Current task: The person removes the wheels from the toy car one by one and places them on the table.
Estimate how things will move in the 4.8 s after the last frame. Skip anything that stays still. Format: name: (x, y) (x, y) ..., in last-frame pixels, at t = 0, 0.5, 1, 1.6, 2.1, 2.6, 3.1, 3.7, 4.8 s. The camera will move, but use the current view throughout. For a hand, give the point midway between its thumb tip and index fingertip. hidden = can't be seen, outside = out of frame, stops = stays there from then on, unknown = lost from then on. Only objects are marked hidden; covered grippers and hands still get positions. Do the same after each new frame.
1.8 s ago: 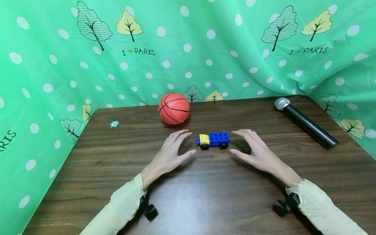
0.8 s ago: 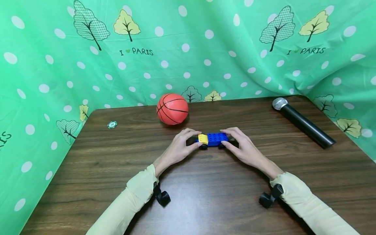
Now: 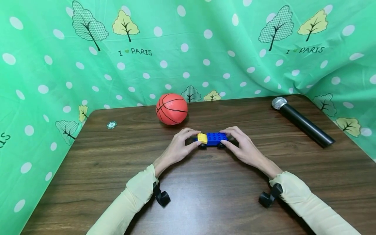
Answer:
black toy wheel: (221, 146) (221, 144) (220, 141) (217, 143) (216, 139) (213, 129) stops
black toy wheel: (203, 146) (202, 145) (201, 142) (197, 147) (200, 150) (211, 152) (213, 151) stops
left hand: (206, 138) (206, 137) (204, 134) (205, 130) (209, 133) (211, 133) (214, 137) stops
right hand: (228, 138) (228, 136) (227, 133) (223, 134) (222, 130) (220, 129) stops

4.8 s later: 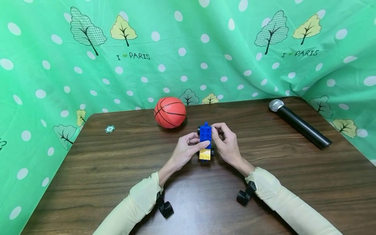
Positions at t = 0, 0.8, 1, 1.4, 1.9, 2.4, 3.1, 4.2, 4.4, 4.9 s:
blue and yellow toy car: (205, 142) (202, 141) (201, 141) (200, 140) (200, 142) (200, 141) (200, 141) (200, 140) stops
black toy wheel: (213, 131) (214, 130) (216, 129) (216, 128) (222, 127) (226, 126) stops
black toy wheel: (213, 153) (209, 151) (209, 150) (208, 149) (208, 150) (208, 150) (207, 150) (207, 149) stops
left hand: (213, 141) (209, 139) (209, 139) (208, 138) (208, 139) (208, 139) (207, 138) (206, 137) stops
right hand: (218, 129) (216, 130) (218, 128) (221, 127) (227, 128) (230, 126) (232, 126) (216, 140) (212, 143) (212, 143)

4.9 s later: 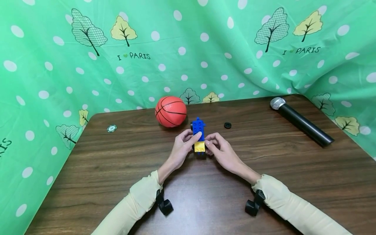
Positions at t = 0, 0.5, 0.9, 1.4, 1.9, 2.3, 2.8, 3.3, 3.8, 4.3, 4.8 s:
black toy wheel: (207, 145) (209, 142) (208, 141) (208, 143) (208, 144) (209, 144) (208, 143) (209, 143) (209, 144) (209, 143) (214, 138)
right hand: (212, 142) (213, 140) (212, 140) (212, 141) (213, 144) (212, 142) (213, 142) (213, 144) (213, 146) (212, 143) (219, 137)

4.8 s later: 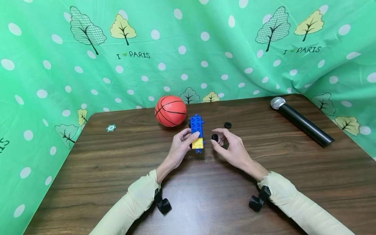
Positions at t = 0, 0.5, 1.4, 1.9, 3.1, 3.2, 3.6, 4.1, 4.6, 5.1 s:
blue and yellow toy car: (197, 133) (196, 133) (196, 134) (196, 134) (196, 134) (196, 134) (197, 134) (196, 135) (204, 140) (205, 140)
black toy wheel: (214, 138) (223, 134) (236, 126) stops
black toy wheel: hidden hidden hidden hidden (191, 146) (191, 146) (191, 146) (191, 147) (190, 141) (192, 136)
left hand: (204, 133) (203, 134) (203, 134) (203, 134) (203, 135) (203, 135) (203, 135) (204, 135) (209, 141) (208, 136)
right hand: (219, 137) (228, 135) (241, 126) (244, 123) (242, 124) (242, 124) (242, 124) (243, 123) (223, 127) (217, 131)

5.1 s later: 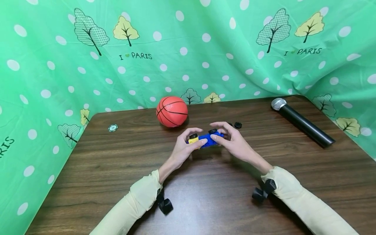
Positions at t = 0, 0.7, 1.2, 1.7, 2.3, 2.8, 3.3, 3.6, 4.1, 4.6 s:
blue and yellow toy car: (206, 140) (200, 139) (198, 140) (201, 143) stops
black toy wheel: (193, 136) (198, 127) (204, 129) (208, 131) (207, 133) stops
left hand: (209, 136) (201, 130) (204, 129) (208, 131) (206, 131) stops
right hand: (217, 132) (213, 145) (213, 142) (215, 129) (212, 130) stops

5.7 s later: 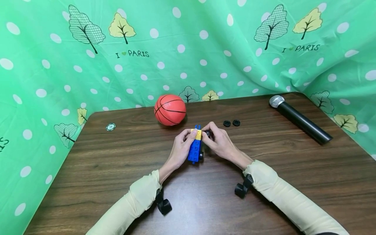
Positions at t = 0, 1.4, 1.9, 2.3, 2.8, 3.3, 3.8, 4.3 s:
black toy wheel: (207, 134) (219, 130) (229, 128) (239, 125) (246, 122) stops
right hand: (209, 132) (224, 130) (234, 128) (244, 124) (251, 121) stops

